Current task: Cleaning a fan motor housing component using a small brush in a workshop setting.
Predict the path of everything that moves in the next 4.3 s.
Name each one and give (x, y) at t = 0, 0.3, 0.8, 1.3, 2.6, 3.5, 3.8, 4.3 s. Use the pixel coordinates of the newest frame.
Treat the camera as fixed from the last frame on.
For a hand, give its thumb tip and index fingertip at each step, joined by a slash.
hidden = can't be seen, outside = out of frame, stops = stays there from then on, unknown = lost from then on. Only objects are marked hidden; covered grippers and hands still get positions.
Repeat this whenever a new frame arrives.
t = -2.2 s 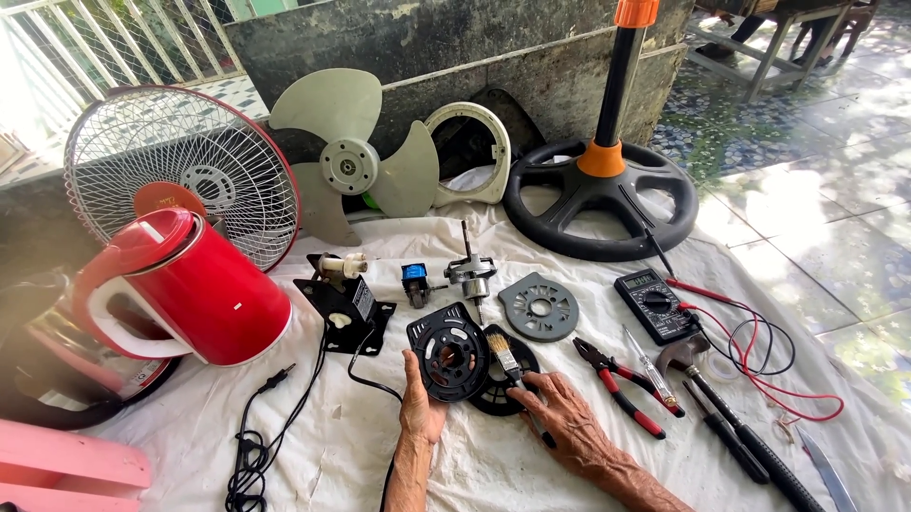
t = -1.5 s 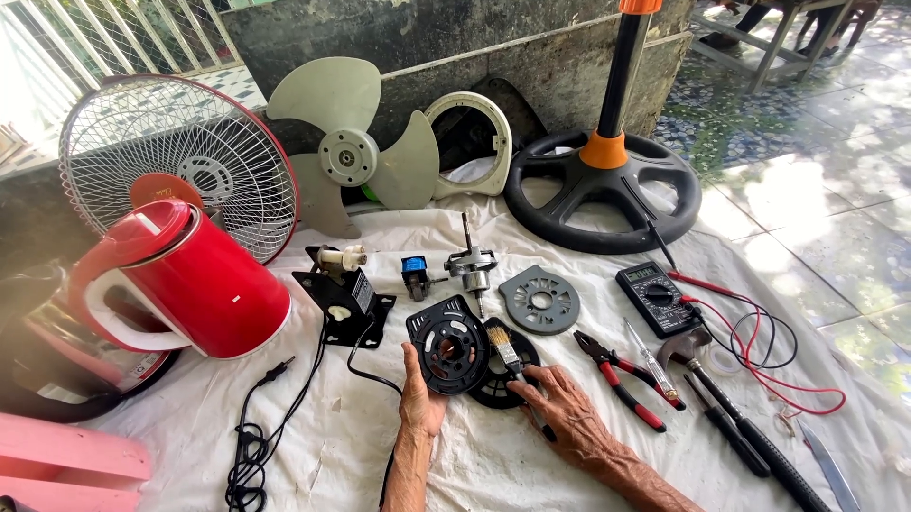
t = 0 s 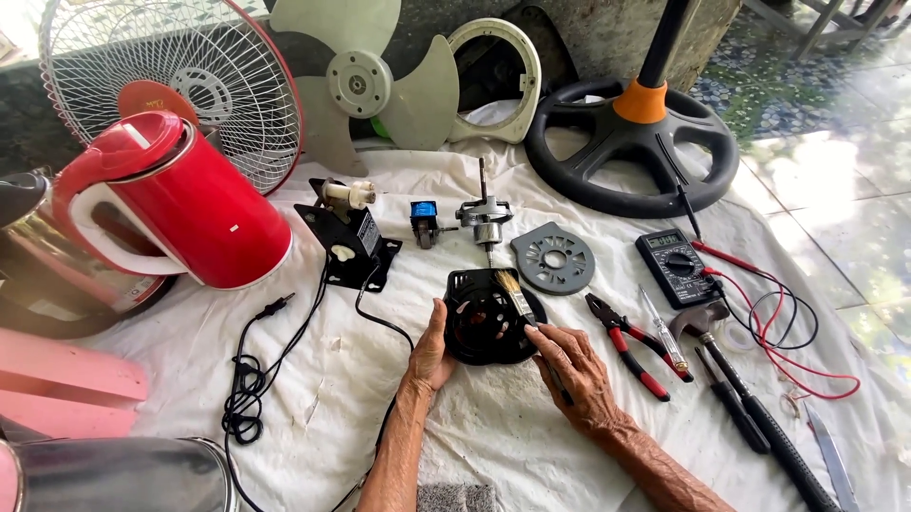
black fan motor housing: (485, 316) (481, 314) (491, 320) (495, 325) (464, 300) stops
left hand: (436, 299)/(473, 293) (434, 298)/(473, 292) (444, 301)/(488, 298) (447, 304)/(487, 294) (409, 295)/(459, 281) (407, 296)/(445, 278) stops

